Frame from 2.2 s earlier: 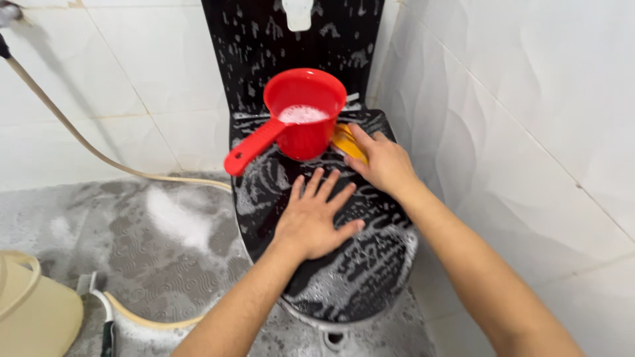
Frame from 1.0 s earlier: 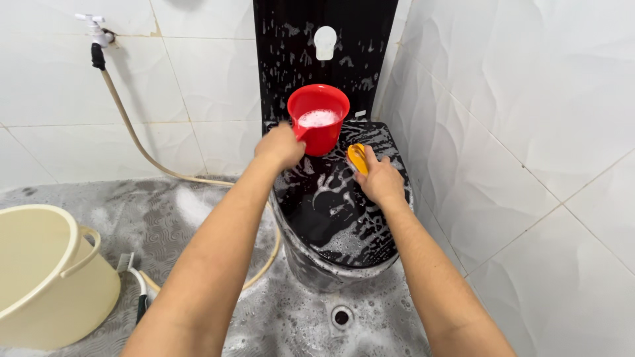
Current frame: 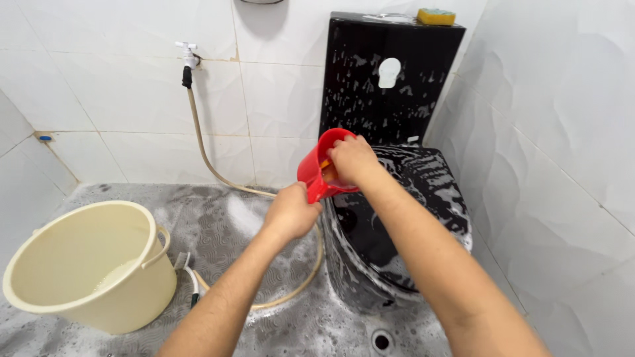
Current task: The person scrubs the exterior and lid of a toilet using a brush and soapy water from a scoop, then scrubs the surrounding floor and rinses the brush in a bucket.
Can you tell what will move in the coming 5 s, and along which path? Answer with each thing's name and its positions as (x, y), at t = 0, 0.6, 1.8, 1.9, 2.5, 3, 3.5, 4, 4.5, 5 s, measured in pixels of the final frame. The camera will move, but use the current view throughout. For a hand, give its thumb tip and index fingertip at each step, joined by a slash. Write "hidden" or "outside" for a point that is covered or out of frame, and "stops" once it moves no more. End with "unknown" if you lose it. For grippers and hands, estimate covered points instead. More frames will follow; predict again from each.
red plastic water scoop: (322, 164) (368, 135) (355, 117) (350, 115) stops
yellow scrub brush: (328, 167) (381, 120) (419, 140) (411, 146) (422, 142) (396, 144) (385, 147) (375, 145) (389, 147) (389, 146)
left hand: (318, 205)/(307, 200) (354, 155)/(345, 159) (371, 143)/(355, 141) (367, 140)/(352, 135) (365, 138)/(350, 134) stops
right hand: (335, 179)/(335, 159) (389, 118)/(392, 118) (424, 141)/(422, 136) (422, 147)/(419, 141) (424, 149)/(426, 145) (405, 150)/(406, 150) (397, 153)/(402, 151) (380, 153)/(387, 146) (392, 154)/(402, 145) (391, 155)/(400, 147)

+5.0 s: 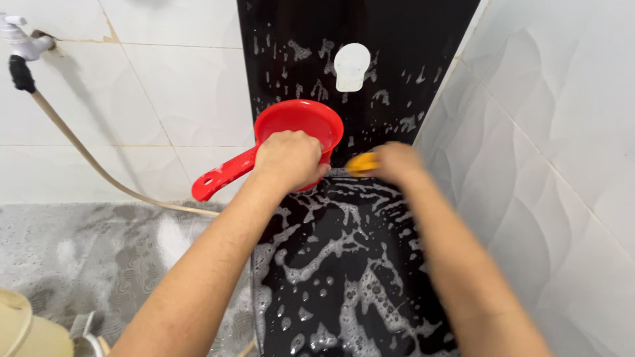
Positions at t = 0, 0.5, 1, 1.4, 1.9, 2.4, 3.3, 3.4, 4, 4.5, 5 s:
red plastic water scoop: (299, 132) (299, 134) (299, 135) (299, 135) (301, 135) (307, 148) (189, 214) (185, 205) (176, 192) (174, 210) (176, 216)
yellow scrub brush: (364, 165) (389, 166) (404, 166) (336, 170) (361, 171) (383, 169) (280, 172) (326, 171) (270, 169) (261, 174) (271, 169)
left hand: (324, 170)/(305, 163) (325, 172)/(305, 166) (323, 173)/(306, 167) (325, 173)/(307, 166) (327, 172)/(310, 166) (303, 176)/(297, 135) (154, 232)/(164, 218) (149, 227)/(159, 214) (142, 216)/(152, 203) (143, 228)/(149, 217) (140, 233)/(152, 221)
right hand: (366, 178)/(380, 165) (384, 179)/(406, 168) (402, 176)/(416, 165) (334, 178)/(347, 170) (365, 180)/(379, 167) (376, 177)/(391, 171) (277, 176)/(296, 171) (322, 179)/(343, 175) (267, 176)/(286, 170) (260, 177)/(282, 167) (267, 173)/(287, 164)

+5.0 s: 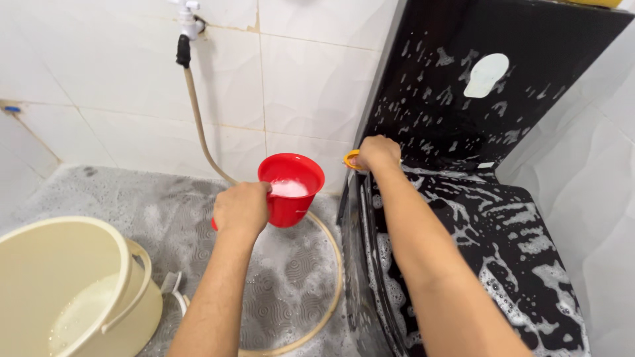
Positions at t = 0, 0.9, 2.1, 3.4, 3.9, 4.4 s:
red plastic water scoop: (290, 188) (285, 190) (259, 205) (71, 301) (117, 296) (98, 301)
yellow scrub brush: (354, 160) (342, 182) (355, 212) (252, 223) (281, 237) (349, 206)
left hand: (260, 199)/(267, 190) (250, 202)/(259, 195) (222, 220)/(235, 202) (27, 328)/(36, 322) (95, 289)/(93, 276) (237, 250)/(232, 239)
right hand: (351, 163)/(369, 157) (336, 205)/(352, 187) (354, 257)/(347, 238) (248, 200)/(246, 218) (265, 238)/(276, 236) (338, 214)/(350, 195)

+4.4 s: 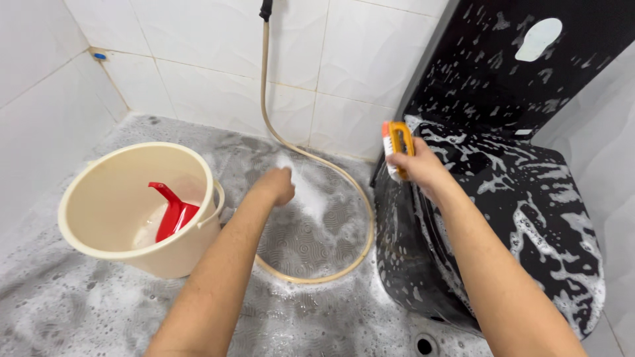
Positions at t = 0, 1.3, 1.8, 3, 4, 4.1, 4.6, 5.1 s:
red plastic water scoop: (176, 218) (176, 218) (176, 218) (133, 150) (290, 206) (291, 207) (275, 202) (275, 202)
yellow scrub brush: (398, 151) (215, 141) (326, 170) (331, 183) (300, 200) (293, 205) (279, 212) (307, 183)
left hand: (292, 186)/(286, 178) (226, 141)/(211, 143) (203, 166)/(191, 162) (110, 194)/(108, 193) (265, 228)/(266, 225) (265, 232)/(267, 228) (255, 224)/(244, 215) (284, 218)/(283, 216)
right hand: (389, 154)/(398, 143) (263, 174)/(261, 173) (323, 169)/(324, 166) (333, 181)/(329, 182) (304, 203)/(305, 196) (297, 207)/(301, 201) (366, 153)/(367, 140) (401, 159)/(397, 148)

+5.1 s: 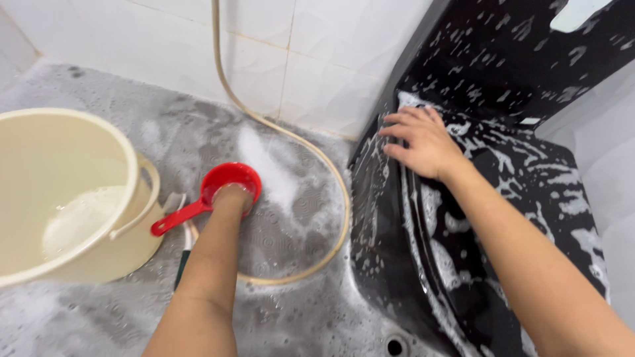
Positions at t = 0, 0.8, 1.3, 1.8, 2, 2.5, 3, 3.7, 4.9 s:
yellow scrub brush: (269, 168) (335, 108) (342, 165) (346, 171) (367, 132) (363, 134) (365, 154) (352, 214) (349, 240)
left hand: (243, 206)/(242, 202) (347, 110)/(341, 106) (350, 159)/(349, 156) (356, 161)/(353, 159) (372, 143)/(368, 136) (368, 139)/(364, 132) (363, 155)/(365, 146) (349, 208)/(351, 204) (349, 236)/(351, 231)
right hand: (387, 152)/(383, 136) (396, 116)/(397, 105) (399, 115)/(400, 105) (394, 117)/(395, 110) (396, 121)/(397, 114) (395, 119)/(397, 112) (394, 117)/(395, 114) (396, 115)/(397, 116) (393, 119)/(395, 119)

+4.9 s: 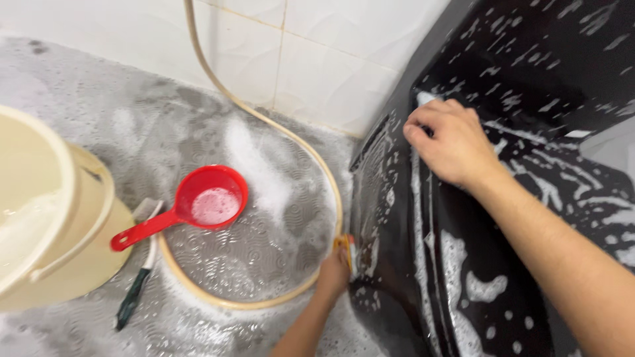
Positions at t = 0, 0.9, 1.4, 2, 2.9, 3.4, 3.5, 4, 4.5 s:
yellow scrub brush: (345, 253) (420, 176) (381, 250) (384, 277) (376, 346) (349, 267) (348, 256) (355, 231) (364, 210)
left hand: (345, 248)/(347, 241) (410, 186)/(411, 162) (380, 257)/(379, 228) (383, 288)/(385, 255) (379, 344)/(376, 313) (345, 259)/(358, 269) (347, 254)/(350, 242) (352, 234)/(355, 222) (362, 212)/(363, 195)
right hand: (408, 129)/(411, 127) (433, 128)/(438, 110) (468, 202)/(477, 166) (463, 201)/(474, 166) (463, 203)/(475, 168) (463, 205)/(475, 173) (462, 208)/(474, 175) (464, 212)/(477, 178) (461, 206)/(474, 173)

